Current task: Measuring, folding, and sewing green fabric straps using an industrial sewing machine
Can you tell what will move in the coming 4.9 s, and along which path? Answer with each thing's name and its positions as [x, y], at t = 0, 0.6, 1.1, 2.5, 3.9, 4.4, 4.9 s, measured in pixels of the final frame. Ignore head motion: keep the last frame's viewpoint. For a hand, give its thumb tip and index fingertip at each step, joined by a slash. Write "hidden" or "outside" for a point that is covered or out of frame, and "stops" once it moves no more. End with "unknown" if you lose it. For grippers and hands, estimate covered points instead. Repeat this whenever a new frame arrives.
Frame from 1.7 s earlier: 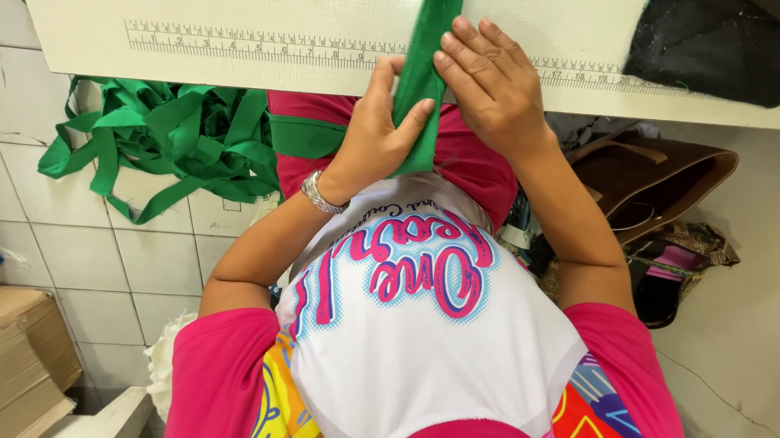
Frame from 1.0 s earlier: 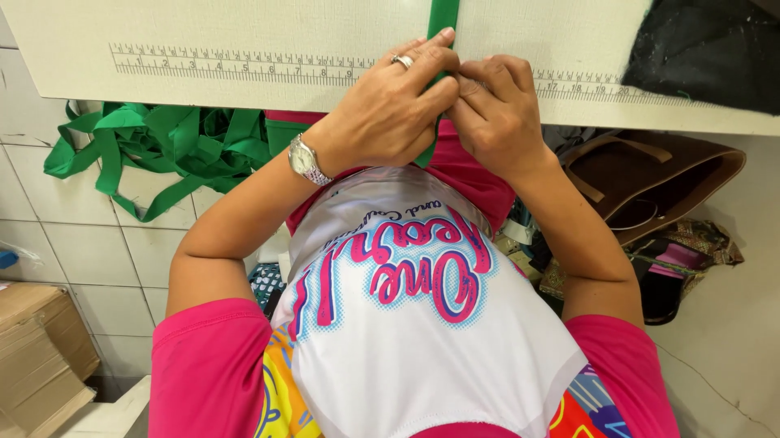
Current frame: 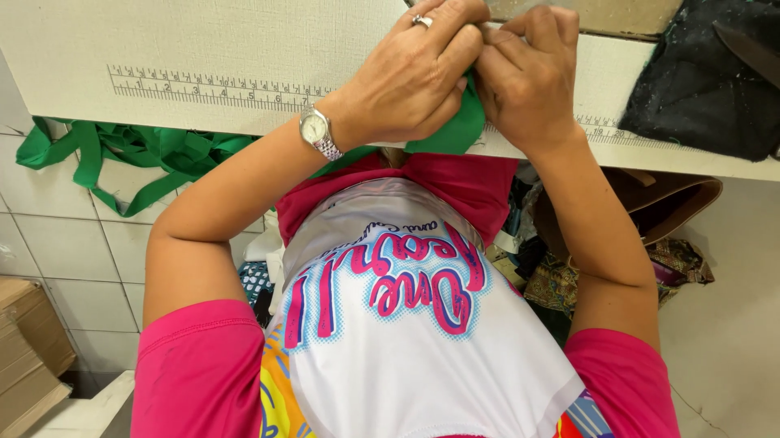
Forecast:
green fabric strap: [466, 103] [466, 90] [427, 110] [459, 67] [472, 85] [427, 128] [440, 95]
left hand: [458, 79]/[468, 59] [470, 18]/[472, 9] [434, 142]/[426, 117] [454, 127]/[462, 106] [471, 72]/[450, 19] [438, 154]/[431, 124] [422, 146]/[419, 150]
right hand: [472, 43]/[488, 62] outside/[507, 21] unknown

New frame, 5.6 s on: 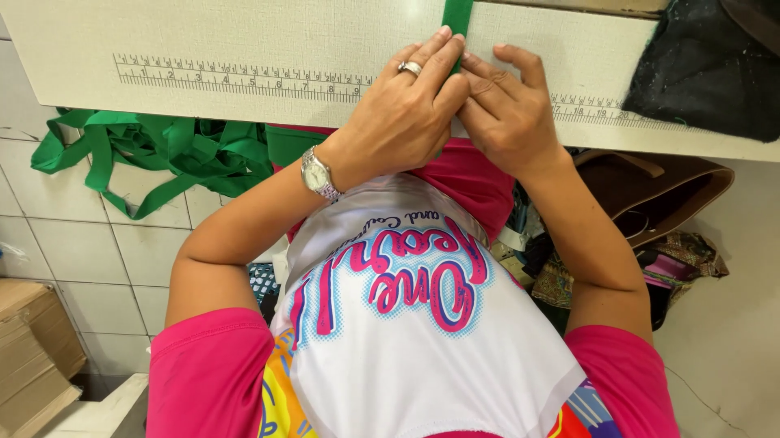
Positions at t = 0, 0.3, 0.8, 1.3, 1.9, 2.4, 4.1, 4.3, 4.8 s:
green fabric strap: [456, 36] [455, 106] [452, 94] [426, 120] [448, 100] [455, 71] [419, 112] [426, 114] [448, 86]
left hand: [446, 103]/[454, 87] [459, 55]/[467, 38] unknown
right hand: [456, 84]/[459, 98] [469, 41]/[471, 56] outside/[508, 24] unknown

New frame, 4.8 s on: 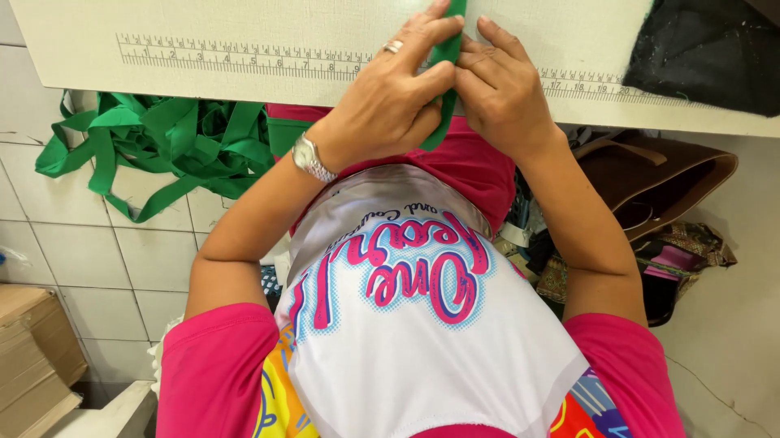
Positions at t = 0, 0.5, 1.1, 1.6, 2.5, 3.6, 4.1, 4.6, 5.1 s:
green fabric strap: [446, 61] [455, 38] [432, 74] [450, 71] [437, 56] [416, 99] [432, 83] [441, 65] [436, 55]
left hand: [429, 93]/[439, 87] [449, 75]/[455, 59] [448, 2]/outside outside [425, 89]/[426, 73] [456, 6]/outside outside [435, 28]/[450, 3] [446, 61]/[434, 38]
right hand: [458, 68]/[449, 69] [462, 55]/[453, 57] outside outside [446, 65]/[435, 59] outside/[483, 9] unknown

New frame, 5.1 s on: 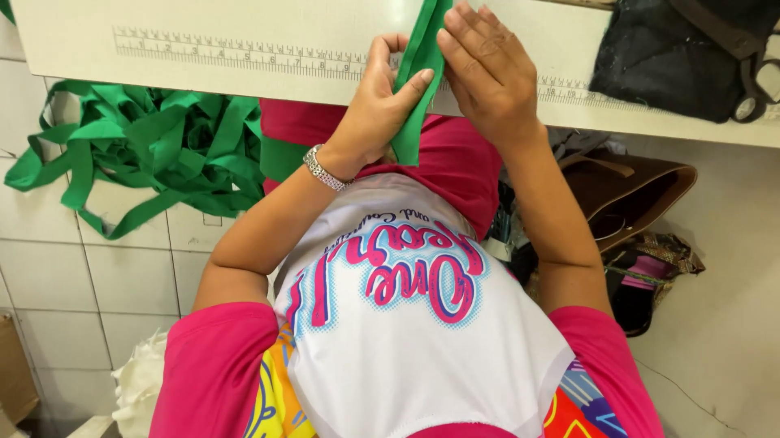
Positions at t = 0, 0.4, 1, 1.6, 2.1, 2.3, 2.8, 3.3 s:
green fabric strap: [420, 67] [431, 47] outside [438, 17] [428, 5] [430, 7] [431, 22] outside
left hand: [430, 72]/[419, 53] [416, 78]/[421, 69] [431, 55]/[444, 31] outside [439, 6]/outside [440, 18]/outside [424, 44]/[417, 35] [441, 36]/[444, 32]
right hand: [443, 54]/[439, 39] [437, 69]/[431, 68] [445, 34]/[443, 53] outside unknown

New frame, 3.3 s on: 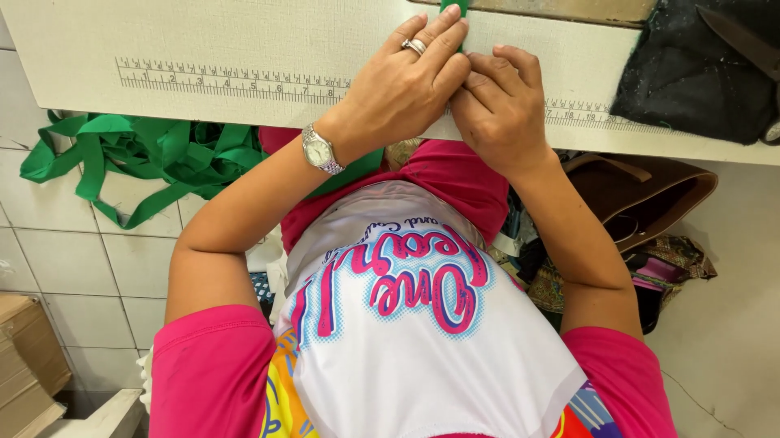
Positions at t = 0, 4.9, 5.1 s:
green fabric strap: [455, 15] outside outside
green fabric strap: [351, 172] [284, 275] [551, 431]
left hand: [454, 68]/[457, 60] [361, 348]/[320, 330] outside
right hand: [456, 73]/[454, 87] [466, 219]/[547, 86] [442, 245]/[437, 205]

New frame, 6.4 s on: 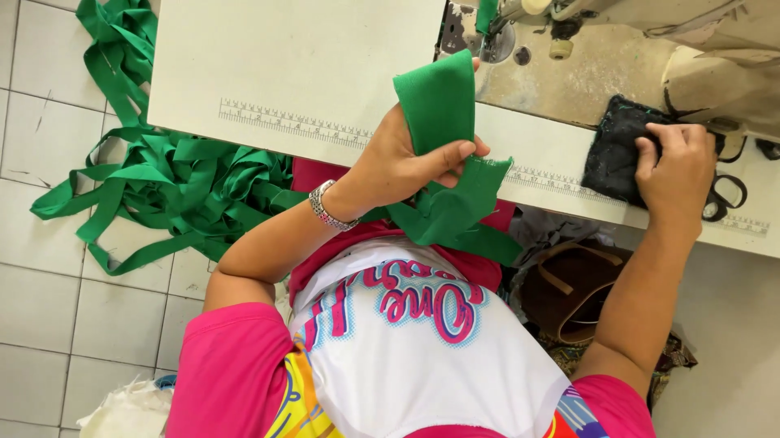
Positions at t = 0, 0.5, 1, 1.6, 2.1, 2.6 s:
green fabric strap: [445, 152] [464, 183] [457, 191] [527, 259] [615, 257] [495, 227]
black tailor's scissors: [713, 180] [642, 192] [618, 199] [649, 170] stops
left hand: [472, 146]/[478, 98] [479, 147]/[492, 143] [480, 155]/[495, 140] [532, 283]/[501, 266] [511, 261]/[525, 269] [395, 203]/[387, 194]
right hand: [648, 138]/[653, 124] [523, 172]/[554, 171] [531, 194]/[545, 181] [582, 194]/[559, 146] unknown

